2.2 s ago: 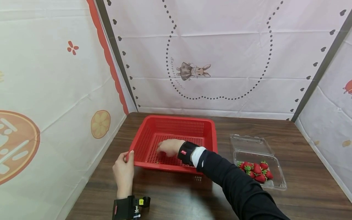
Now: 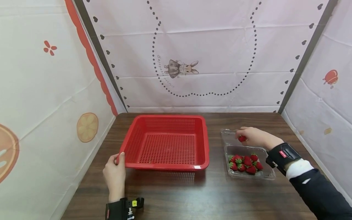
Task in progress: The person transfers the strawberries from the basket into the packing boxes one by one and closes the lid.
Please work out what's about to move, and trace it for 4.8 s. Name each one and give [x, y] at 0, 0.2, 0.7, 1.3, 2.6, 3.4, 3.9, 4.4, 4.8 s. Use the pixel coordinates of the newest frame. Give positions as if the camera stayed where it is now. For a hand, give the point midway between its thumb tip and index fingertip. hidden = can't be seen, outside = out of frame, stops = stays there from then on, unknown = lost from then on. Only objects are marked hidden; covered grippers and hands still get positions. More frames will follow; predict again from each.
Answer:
red strawberry: [242, 139] [245, 144] [247, 157] [245, 158] hidden [245, 159] stops
right hand: [231, 141] [233, 147] [235, 159] [233, 159] [194, 135] [151, 143] [140, 159] [139, 165] [141, 166]

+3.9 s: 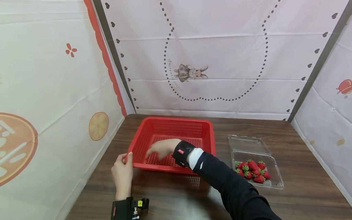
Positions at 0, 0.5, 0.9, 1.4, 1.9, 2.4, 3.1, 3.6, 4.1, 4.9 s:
red strawberry: hidden [152, 161] [153, 161] [155, 158] [171, 134] [197, 123] [239, 132] [258, 147] [263, 161] [263, 167]
right hand: [147, 159] [146, 165] [148, 166] [151, 161] [164, 140] [189, 127] [228, 133] [247, 147] [252, 159] [251, 166]

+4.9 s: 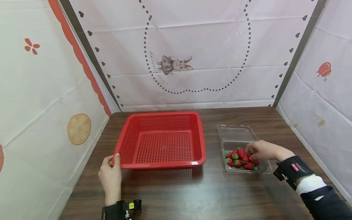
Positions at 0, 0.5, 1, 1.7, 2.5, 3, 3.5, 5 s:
clear plastic clamshell box: [243, 150] [243, 150] [243, 150] [243, 150] [241, 151] [240, 151] [240, 150] [250, 153]
left hand: [110, 154] [110, 154] [109, 145] [196, 111] [213, 129] [216, 133] [216, 131] [218, 122]
right hand: [240, 156] [238, 156] [240, 150] [245, 127] [248, 126] [245, 127] [246, 126] [264, 130]

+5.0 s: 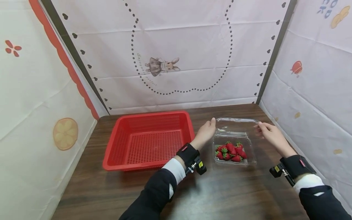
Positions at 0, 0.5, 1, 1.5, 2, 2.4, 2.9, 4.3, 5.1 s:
left hand: [206, 120] [213, 131] [213, 137] [210, 142] [208, 151] [211, 157] [210, 157] [207, 141] [208, 140]
right hand: [248, 124] [252, 134] [247, 146] [246, 150] [247, 151] [247, 152] [246, 151] [246, 150] [248, 157]

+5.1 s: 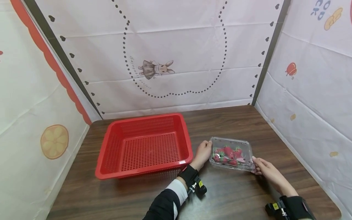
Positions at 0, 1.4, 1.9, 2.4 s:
right hand: [244, 160] [241, 166] [242, 167] unknown

